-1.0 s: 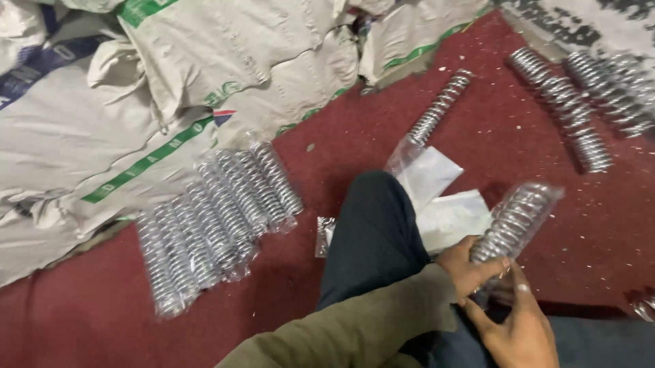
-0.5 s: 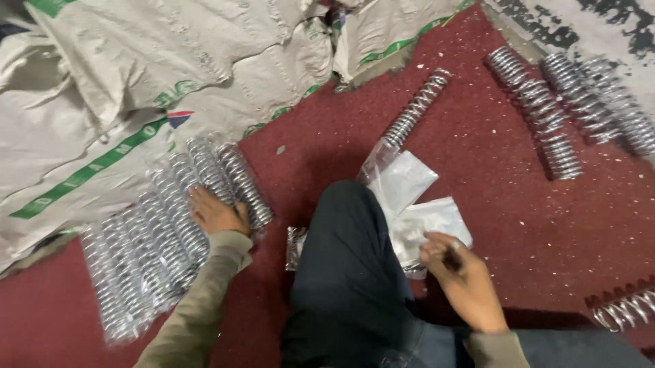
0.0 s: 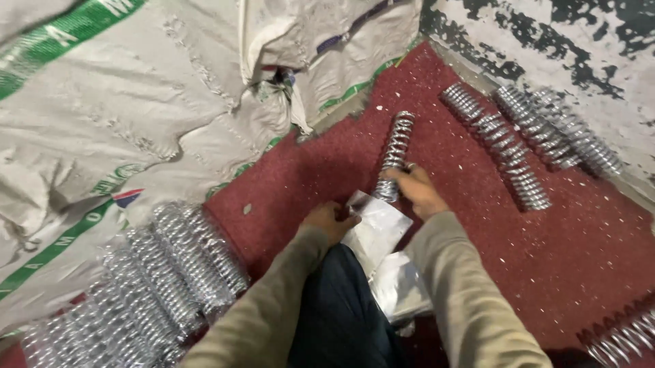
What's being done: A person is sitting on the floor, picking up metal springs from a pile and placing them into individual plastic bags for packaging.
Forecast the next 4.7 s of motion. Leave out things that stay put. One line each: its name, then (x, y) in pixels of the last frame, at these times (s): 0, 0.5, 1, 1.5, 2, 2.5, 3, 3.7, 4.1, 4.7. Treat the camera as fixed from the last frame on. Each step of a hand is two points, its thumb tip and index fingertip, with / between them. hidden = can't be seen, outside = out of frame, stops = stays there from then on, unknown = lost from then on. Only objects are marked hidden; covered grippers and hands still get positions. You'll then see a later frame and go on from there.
metal coil spring: (394, 155) (493, 333) (497, 346) (497, 346) (497, 346) (497, 346) (497, 346) (469, 300) (470, 313) outside
clear plastic bag: (363, 210) (352, 209) outside outside outside outside (524, 361) (462, 268) (476, 300) outside
left hand: (358, 217)/(339, 208) (332, 198)/(328, 193) outside outside outside outside (482, 310)/(483, 318) (439, 296)/(440, 293) (438, 323)/(452, 298) outside/(483, 363)
right hand: (386, 173)/(389, 172) (454, 334)/(473, 319) outside outside outside outside (532, 333)/(522, 332) (476, 316)/(478, 305) (483, 335)/(482, 311) outside

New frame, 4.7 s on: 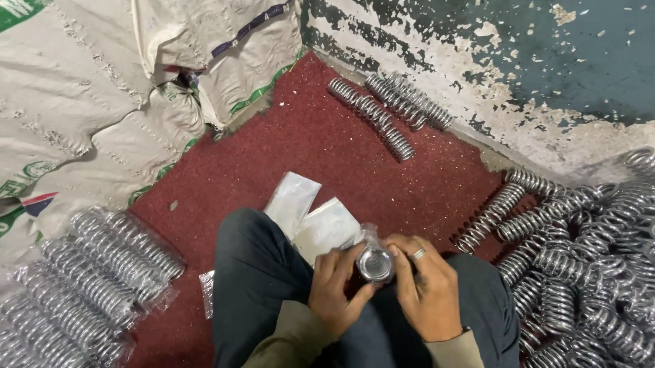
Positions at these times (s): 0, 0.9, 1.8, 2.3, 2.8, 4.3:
metal coil spring: (375, 264) (141, 241) (69, 300) stops
clear plastic bag: (374, 258) (141, 241) (69, 300) stops
metal coil spring: (387, 129) (387, 129) (420, 157) (408, 219) (370, 249) (369, 243)
metal coil spring: (351, 99) (351, 99) (371, 129) (430, 190) (432, 205) (432, 205)
clear plastic bag: hidden (275, 197) (291, 195) (277, 182) (335, 240) (389, 283)
left hand: (380, 282)/(365, 246) (172, 267)/(125, 243) (290, 198)/(274, 190) (265, 170)/(255, 172) (328, 215)/(326, 209) (350, 231)/(349, 241)
right hand: (389, 253)/(380, 249) (309, 269)/(302, 245) (441, 185)/(449, 166) (392, 251)/(385, 232) (351, 264)/(364, 233) (379, 221)/(377, 229)

